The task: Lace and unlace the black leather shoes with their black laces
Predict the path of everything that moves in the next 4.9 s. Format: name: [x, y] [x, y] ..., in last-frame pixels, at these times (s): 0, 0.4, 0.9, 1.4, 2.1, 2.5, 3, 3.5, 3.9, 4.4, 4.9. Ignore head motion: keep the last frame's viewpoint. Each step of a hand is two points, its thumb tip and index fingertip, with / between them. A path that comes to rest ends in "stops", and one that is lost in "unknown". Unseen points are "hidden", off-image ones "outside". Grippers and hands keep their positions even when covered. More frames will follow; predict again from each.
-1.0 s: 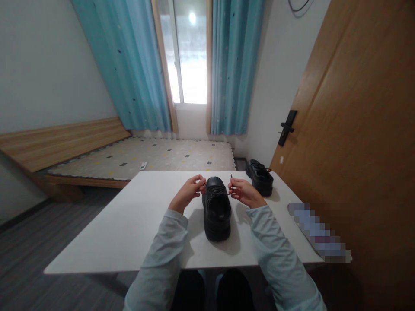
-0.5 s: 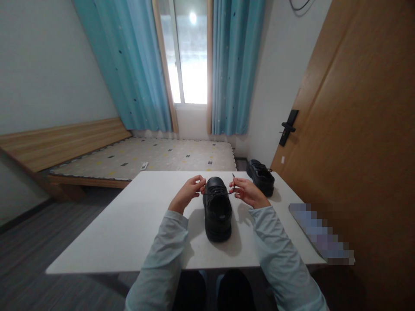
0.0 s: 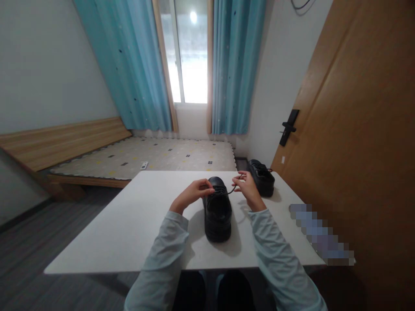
left hand: [216, 191]/[212, 191] [216, 194]/[211, 195] [215, 192]/[212, 192] [215, 193]/[212, 192] [209, 196]/[211, 193] [210, 188]/[213, 191] [214, 187]/[215, 186] [218, 188]/[217, 188] stops
right hand: [232, 178]/[238, 172] [220, 194]/[226, 192] [224, 197]/[228, 198] [225, 194]/[215, 195] [220, 188]/[218, 191] [219, 187]/[218, 191] [219, 186]/[218, 190] [218, 187]/[215, 189] [217, 189]/[216, 188] [218, 190]/[216, 189] [219, 189]/[221, 189]

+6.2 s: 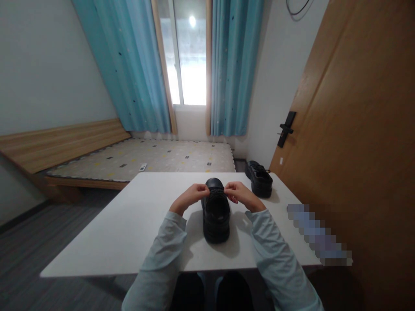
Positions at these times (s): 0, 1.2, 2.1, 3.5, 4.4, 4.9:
black leather shoe: [216, 211] [216, 211] [216, 211] [213, 210] [220, 199] [232, 182]
black shoelace: [216, 191] [216, 195] [216, 195] [226, 163] stops
left hand: [209, 195]/[209, 197] [209, 197]/[205, 200] [207, 199]/[205, 200] [200, 189]/[203, 189] [202, 191]/[205, 190] [201, 192]/[205, 191]
right hand: [224, 192]/[226, 194] [229, 196]/[228, 197] [229, 197]/[229, 198] [212, 221]/[214, 206] [223, 216]/[224, 207] [236, 194]/[238, 185]

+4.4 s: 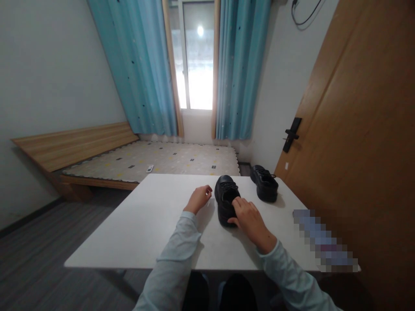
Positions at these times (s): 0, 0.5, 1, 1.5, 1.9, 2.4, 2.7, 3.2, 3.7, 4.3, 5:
black leather shoe: [228, 201] [238, 186] [243, 182] [244, 182] [243, 181] [245, 181] [244, 181] [244, 181] [240, 189] [228, 206] [223, 211]
left hand: [210, 193]/[213, 192] [209, 194]/[212, 193] [209, 195]/[212, 194] [209, 196]/[212, 195] [208, 195]/[212, 194] [210, 195]/[213, 194] [210, 194]/[214, 194] [211, 194]/[214, 193] [211, 191]/[215, 191] [218, 186]/[218, 186] [223, 192]/[220, 193]
right hand: [230, 217]/[232, 209] [242, 197]/[245, 189] [247, 191]/[250, 184] [248, 192]/[248, 184] [251, 180]/[250, 174] [250, 185]/[247, 180] [247, 189]/[247, 177] [247, 193]/[245, 180] [237, 201]/[237, 190] [232, 224]/[229, 216] [230, 229]/[224, 224]

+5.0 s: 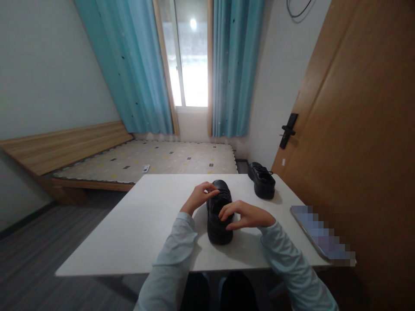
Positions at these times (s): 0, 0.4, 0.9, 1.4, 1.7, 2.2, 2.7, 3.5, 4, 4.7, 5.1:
left hand: [219, 191]/[217, 193] [218, 191]/[215, 194] [218, 190]/[215, 194] [218, 189]/[216, 194] [215, 186]/[217, 193] [215, 187]/[217, 193] [215, 188]/[217, 194] [218, 195]/[215, 195] [218, 201]/[214, 201] [209, 190]/[206, 191] [207, 187]/[204, 191]
right hand: [227, 231]/[221, 226] [226, 216]/[222, 209] [222, 200]/[223, 199] [224, 197]/[223, 200] [227, 195]/[227, 198] [233, 189]/[234, 191] [237, 186]/[238, 188] [245, 182]/[242, 188] [226, 200]/[225, 198] [227, 202]/[221, 197] [226, 196]/[221, 198]

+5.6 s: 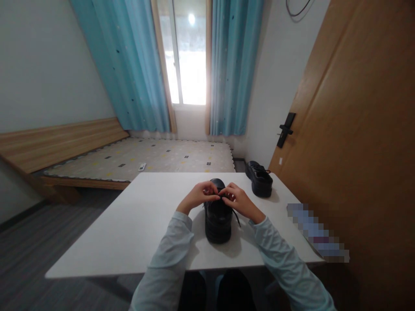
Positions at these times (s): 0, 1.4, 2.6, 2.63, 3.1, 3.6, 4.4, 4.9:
left hand: [220, 199]/[216, 194] [217, 198]/[217, 196] [219, 200]/[218, 198] [218, 200]/[217, 198] [217, 199]/[215, 197] [211, 184]/[210, 193] [219, 193]/[220, 192] [218, 193]/[219, 193]
right hand: [223, 199]/[219, 196] [224, 198]/[223, 196] [241, 178]/[236, 185] [238, 180]/[234, 187] [226, 194]/[226, 195] [224, 194]/[225, 195] [224, 189]/[225, 192] [225, 191]/[220, 193]

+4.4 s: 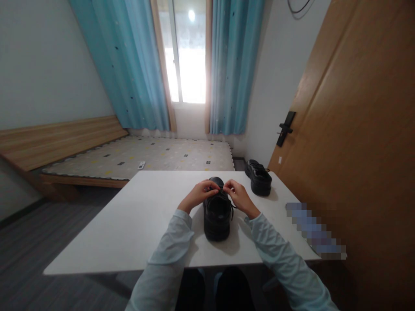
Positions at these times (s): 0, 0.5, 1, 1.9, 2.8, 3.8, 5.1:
right hand: [223, 188]/[224, 190] [224, 189]/[219, 191] [221, 188]/[223, 194] [232, 180]/[230, 185] [233, 177]/[232, 179] [229, 184]/[228, 184] [220, 209]/[215, 189]

